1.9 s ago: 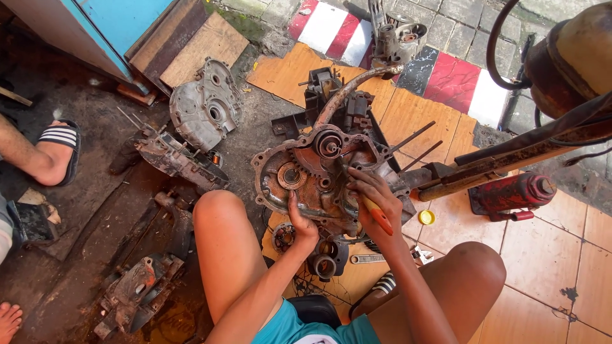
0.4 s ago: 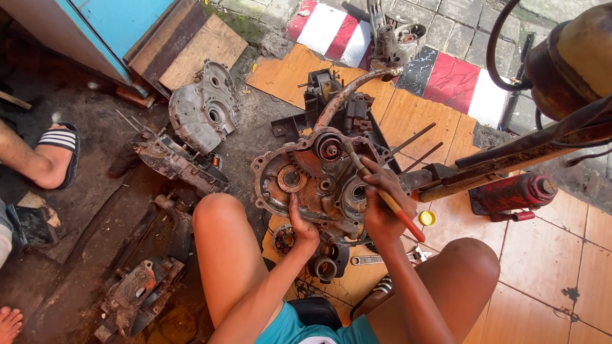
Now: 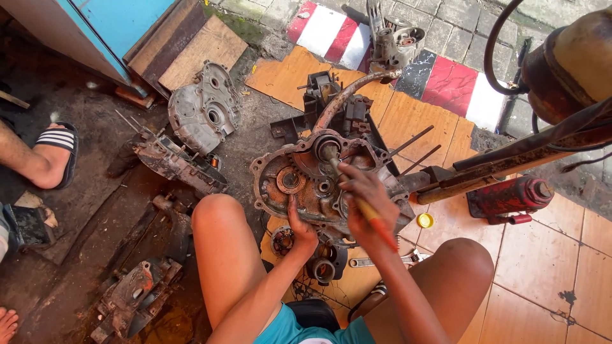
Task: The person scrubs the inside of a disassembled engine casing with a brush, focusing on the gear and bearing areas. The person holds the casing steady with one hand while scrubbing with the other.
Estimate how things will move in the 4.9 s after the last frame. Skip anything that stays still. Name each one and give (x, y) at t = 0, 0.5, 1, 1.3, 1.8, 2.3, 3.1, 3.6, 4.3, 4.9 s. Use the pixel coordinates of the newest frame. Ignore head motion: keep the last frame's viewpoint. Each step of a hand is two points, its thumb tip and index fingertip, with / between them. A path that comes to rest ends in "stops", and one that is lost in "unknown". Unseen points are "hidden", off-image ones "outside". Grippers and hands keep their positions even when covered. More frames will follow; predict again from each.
paintbrush with red-tipped yellow handle: (361, 203) (338, 216) (370, 197) (320, 199) (299, 219) (309, 202) (300, 238) (322, 229) (331, 203) (333, 220)
left hand: (303, 216)/(291, 199) (307, 216)/(292, 200) (303, 216)/(292, 201) (311, 215)/(295, 200) (310, 205)/(309, 187) (282, 224)/(284, 189) (297, 216)/(285, 197) (279, 222)/(284, 207) (307, 217)/(293, 204) (284, 211)/(289, 203)
right hand: (346, 192)/(341, 189) (329, 198)/(324, 189) (354, 184)/(348, 178) (306, 185)/(301, 179) (278, 203)/(276, 198) (294, 196)/(289, 188) (287, 212)/(282, 204) (297, 226)/(293, 220) (312, 195)/(307, 193) (312, 211)/(310, 206)

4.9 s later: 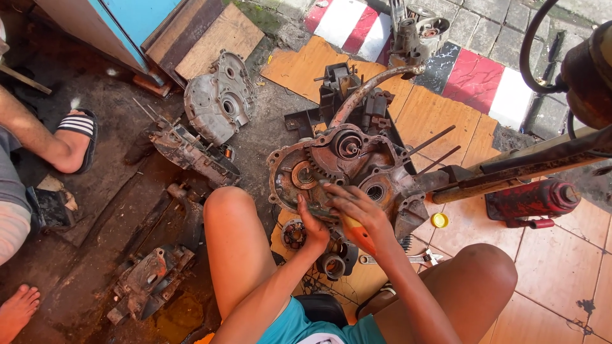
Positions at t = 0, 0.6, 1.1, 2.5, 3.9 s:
paintbrush with red-tipped yellow handle: (349, 219) (339, 209) (333, 211) (338, 230) (366, 228)
left hand: (296, 204)/(301, 197) (317, 210)/(300, 198) (311, 211)/(301, 197) (306, 197)/(301, 189) (313, 210)/(298, 196)
right hand: (327, 208)/(325, 204) (316, 201)/(318, 195) (317, 200)/(311, 197) (321, 225)/(323, 222) (352, 223)/(347, 221)

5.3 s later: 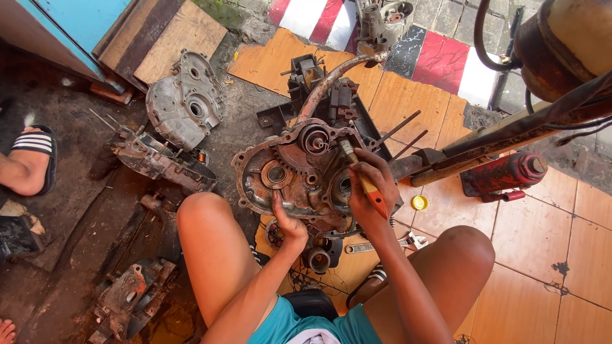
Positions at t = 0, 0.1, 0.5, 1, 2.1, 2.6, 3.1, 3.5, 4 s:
paintbrush with red-tipped yellow handle: (364, 182) (362, 183) (363, 189) (367, 179) (327, 148) (352, 145) (370, 172) (372, 189) (369, 188)
left hand: (288, 206)/(275, 194) (288, 206)/(275, 194) (289, 207)/(275, 195) (288, 206)/(276, 194) (293, 209)/(278, 194) (293, 210)/(281, 194) (290, 206)/(288, 194) (289, 201)/(293, 199) (289, 199)/(293, 199)
right hand: (351, 169)/(353, 169) (345, 172)/(350, 173) (349, 178)/(353, 180) (351, 169)/(354, 169) (311, 151)/(310, 153) (333, 139)/(332, 140) (352, 161)/(353, 163) (353, 181)/(354, 184) (350, 181)/(350, 183)

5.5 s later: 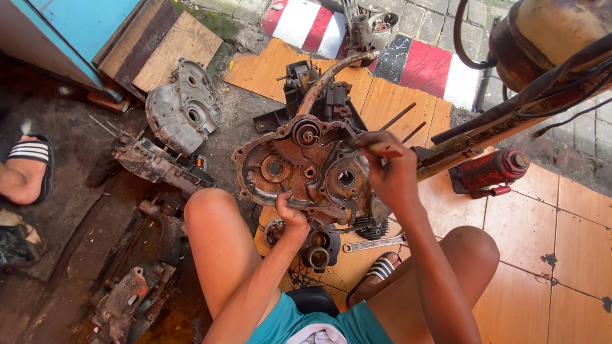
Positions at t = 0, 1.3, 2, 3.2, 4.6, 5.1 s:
paintbrush with red-tipped yellow handle: (376, 148) (366, 201) (366, 198) (371, 190) (368, 189) (369, 205)
left hand: (289, 191)/(288, 203) (285, 194)/(285, 200) (280, 194)/(285, 191) (282, 192)/(285, 194) (283, 190)/(282, 196) (283, 188)/(280, 199)
right hand: (360, 148)/(359, 150) (344, 191)/(344, 195) (347, 191)/(347, 191) (358, 182)/(354, 183) (349, 189)/(350, 191) (351, 199)/(352, 200)

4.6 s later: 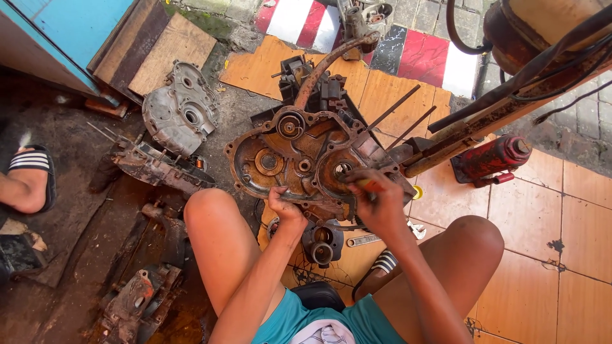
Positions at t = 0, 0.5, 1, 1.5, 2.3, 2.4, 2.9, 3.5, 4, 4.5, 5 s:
paintbrush with red-tipped yellow handle: (364, 183) (366, 200) (375, 206) (374, 198) (388, 222) (396, 222) (395, 240) (374, 255) (357, 236) (363, 249) (376, 261)
right hand: (346, 185)/(346, 187) (347, 195)/(349, 196) (357, 203)/(358, 205) (356, 195)/(356, 198) (370, 214)/(370, 217) (380, 210)/(378, 214) (379, 225)/(377, 229) (363, 266)/(367, 240) (366, 229)/(353, 223) (369, 238)/(357, 231) (368, 244)/(367, 239)

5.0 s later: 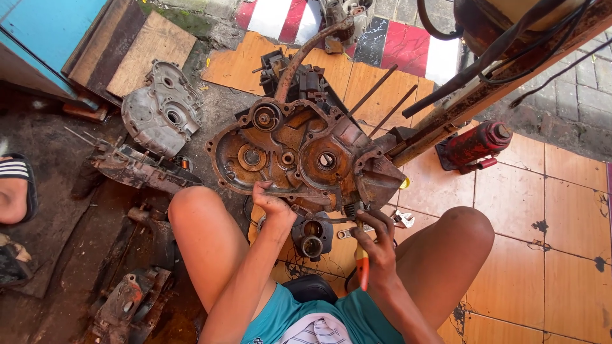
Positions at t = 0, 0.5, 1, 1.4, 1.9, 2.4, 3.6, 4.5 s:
paintbrush with red-tipped yellow handle: (361, 248) (354, 205) (363, 173) (351, 178) (390, 170) (390, 180) (378, 182) (317, 250)
rusty engine casing with gear and kick lever: (292, 158) (292, 158) (294, 158) (294, 157) (292, 160) (290, 169) (273, 159) (275, 157)
left hand: (269, 184)/(270, 188) (270, 184)/(274, 182) (269, 185)/(274, 182) (268, 184)/(272, 183) (265, 190)/(267, 190) (263, 197)/(261, 207) (257, 189)/(254, 198) (263, 187)/(258, 198)
right hand: (353, 233)/(352, 228) (352, 196)/(342, 190) (347, 161)/(345, 163) (335, 166)/(333, 167) (385, 167)/(382, 160) (384, 176)/(382, 172) (371, 177)/(365, 167) (310, 246)/(312, 242)

